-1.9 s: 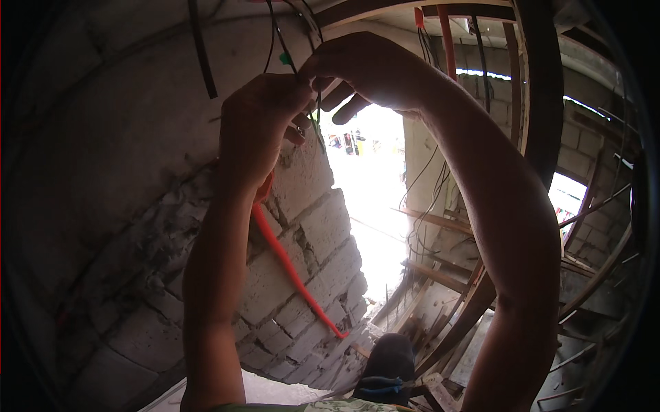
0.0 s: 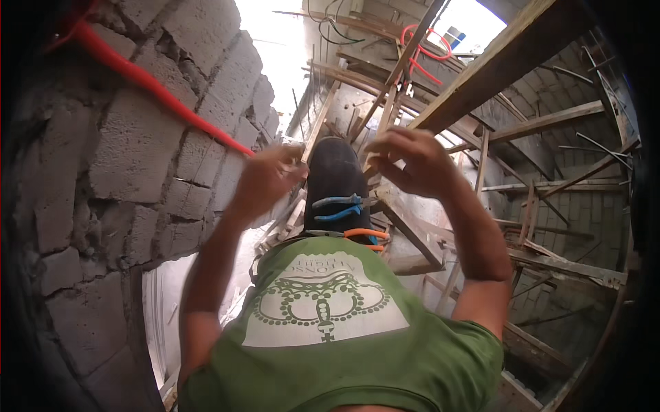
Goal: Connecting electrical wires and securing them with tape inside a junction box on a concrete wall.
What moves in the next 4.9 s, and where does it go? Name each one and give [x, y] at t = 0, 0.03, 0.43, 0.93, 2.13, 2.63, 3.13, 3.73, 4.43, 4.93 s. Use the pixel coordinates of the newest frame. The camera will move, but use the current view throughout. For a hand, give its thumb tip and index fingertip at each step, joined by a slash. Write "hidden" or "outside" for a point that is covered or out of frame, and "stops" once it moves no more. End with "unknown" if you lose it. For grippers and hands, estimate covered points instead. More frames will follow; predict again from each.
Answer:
blue-handled cutting pliers: [341, 207] [341, 207] [350, 210] [308, 145] hidden hidden hidden hidden hidden hidden
orange-handled long-nose pliers: [367, 238] [367, 238] [352, 237] [352, 233] [391, 186] stops
left hand: [299, 157]/[298, 137] [308, 178]/[307, 159] [336, 228]/[340, 212] [293, 157]/[309, 145] unknown
right hand: [375, 154]/[374, 144] [375, 164]/[375, 156] [358, 247]/[359, 240] [350, 245]/[359, 239] [383, 188]/[382, 189] stops

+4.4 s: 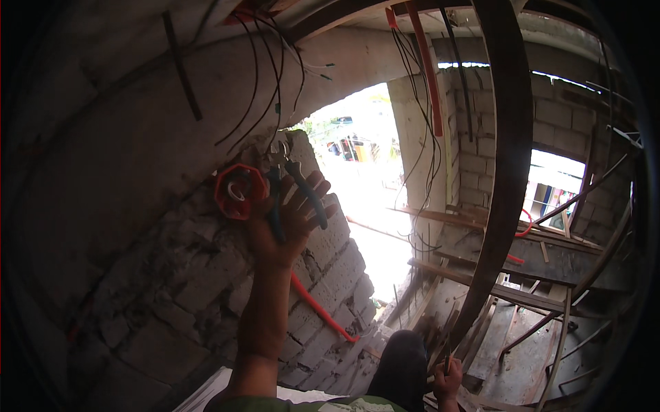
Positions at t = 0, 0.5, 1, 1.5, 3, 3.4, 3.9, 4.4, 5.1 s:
blue-handled cutting pliers: [289, 185] [287, 188] [264, 174] [255, 177] [294, 182] [295, 171] [287, 169] [290, 166] [291, 162]
left hand: [263, 196]/[289, 170] [259, 200]/[284, 173] [235, 183]/[257, 152] [233, 183]/[257, 159] [276, 191]/[296, 161] [278, 181]/[283, 144] [276, 188]/[281, 153] [281, 189]/[281, 153] [286, 172]/[285, 143]

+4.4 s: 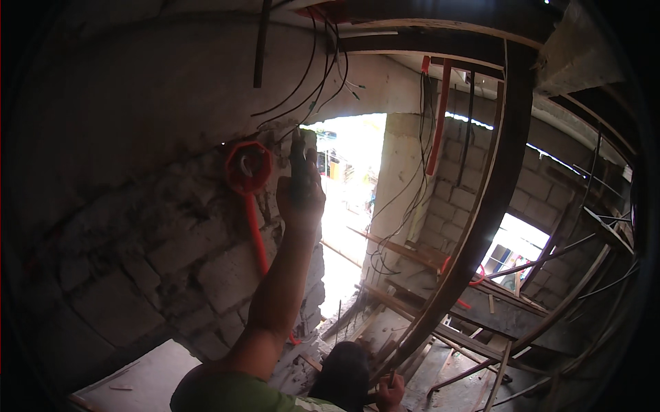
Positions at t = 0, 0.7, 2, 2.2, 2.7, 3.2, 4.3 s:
blue-handled cutting pliers: [300, 160] [301, 156] [346, 146] [359, 139] [357, 139] [355, 145] [342, 192]
orange-handled long-nose pliers: [392, 380] [393, 381] [411, 248] [429, 165] [430, 141] [426, 142] [408, 166]
black wire with green tape: [311, 105] [316, 108] [346, 84] [350, 77] [350, 83] [352, 88] [343, 93]
left hand: [284, 177]/[295, 145] [293, 164]/[302, 137] [339, 177]/[339, 175] [346, 167]/[352, 163] [352, 160]/[354, 167] [347, 161]/[352, 166] [349, 211]/[361, 194]
right hand: [384, 379]/[384, 377] [384, 381]/[383, 381] [418, 279]/[424, 259] [445, 215]/[446, 180] [451, 187]/[452, 151] [444, 179]/[444, 152] [411, 205]/[415, 180]

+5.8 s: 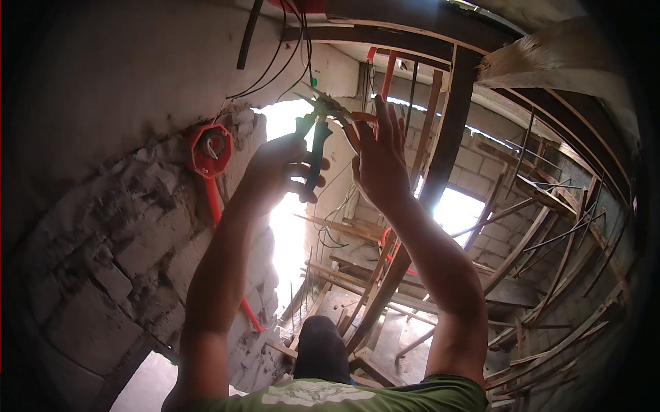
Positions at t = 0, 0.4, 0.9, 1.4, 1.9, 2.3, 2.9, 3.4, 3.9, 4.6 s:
blue-handled cutting pliers: [313, 136] [305, 137] [320, 141] [294, 139] [289, 135] [295, 115] [296, 239] [334, 343] [338, 350] [342, 347]
orange-handled long-nose pliers: [343, 116] [325, 116] [335, 137] [367, 142] [354, 155] [287, 276] [346, 344] [339, 367] [348, 364] [357, 366]
black wire with green tape: [313, 81] [299, 84] [306, 92] [289, 86] [281, 87] [285, 77] hidden hidden hidden hidden
left hand: [301, 141]/[313, 147] [301, 136]/[310, 148] [326, 153]/[313, 159] [294, 153]/[289, 164] [292, 148]/[283, 158] [307, 118]/[294, 132] [284, 248]/[288, 245] [326, 356]/[322, 348] [330, 370]/[325, 361] [340, 348]/[336, 332]
right hand: [362, 149]/[359, 117] [335, 163]/[337, 130] [329, 179]/[330, 166] [374, 185]/[364, 166] [362, 197]/[356, 185] [290, 316]/[283, 302] [343, 361]/[343, 351] [344, 376]/[343, 368] [356, 371]/[358, 364] [357, 374]/[373, 350]

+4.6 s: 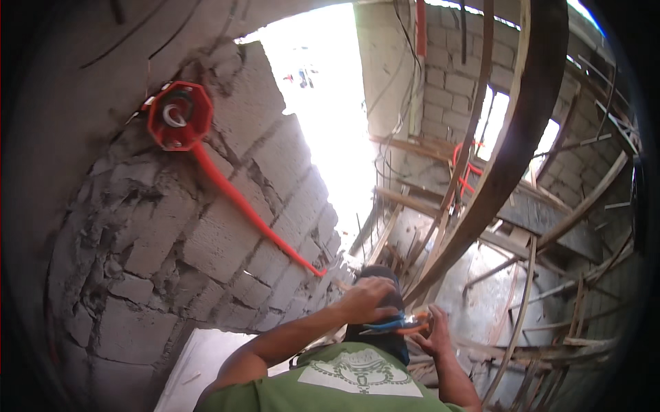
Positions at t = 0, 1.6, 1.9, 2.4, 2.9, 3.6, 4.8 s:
black wire with green tape: hidden outside [234, 3] [242, 8] [242, 8] outside [248, 4]
plain black wire: [124, 39] outside outside outside outside outside outside
left hand: [393, 312]/[390, 291] outside [200, 18]/[213, 15] [174, 41]/[182, 33] [219, 63]/[213, 67] [260, 5]/outside outside
right hand: [410, 336]/[432, 307] outside outside outside outside outside outside

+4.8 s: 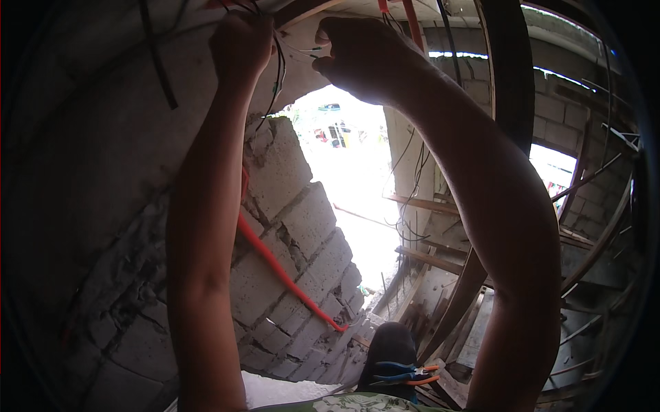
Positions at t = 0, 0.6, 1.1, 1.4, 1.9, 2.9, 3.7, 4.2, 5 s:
black wire with green tape: [277, 84] [280, 71] [289, 29] [299, 47] [283, 59] hidden [284, 22] [272, 25] [316, 59]
plain black wire: [227, 10] [226, 63] [226, 63] [226, 63] [226, 63] [226, 63] [226, 63] [226, 63] hidden
white wires with green tape: [303, 50] [265, 32] [269, 38] [272, 42] hidden hidden [278, 51] [271, 50] [305, 80]
left hand: [269, 16]/[264, 26] [258, 51]/[273, 45] [265, 105]/[257, 105] [267, 93]/[258, 94] [280, 73]/[293, 75] [258, 92]/[261, 75] [288, 103]/[283, 96] [285, 84]/[285, 75] [302, 67]/[310, 50]
right hand: [319, 64]/[330, 45] [276, 95]/[295, 82] [305, 51]/[309, 51] [302, 71]/[300, 73] [302, 80]/[298, 90] [320, 52]/[308, 43] [307, 72]/[308, 69] [302, 81]/[302, 78] [320, 78]/[320, 72]

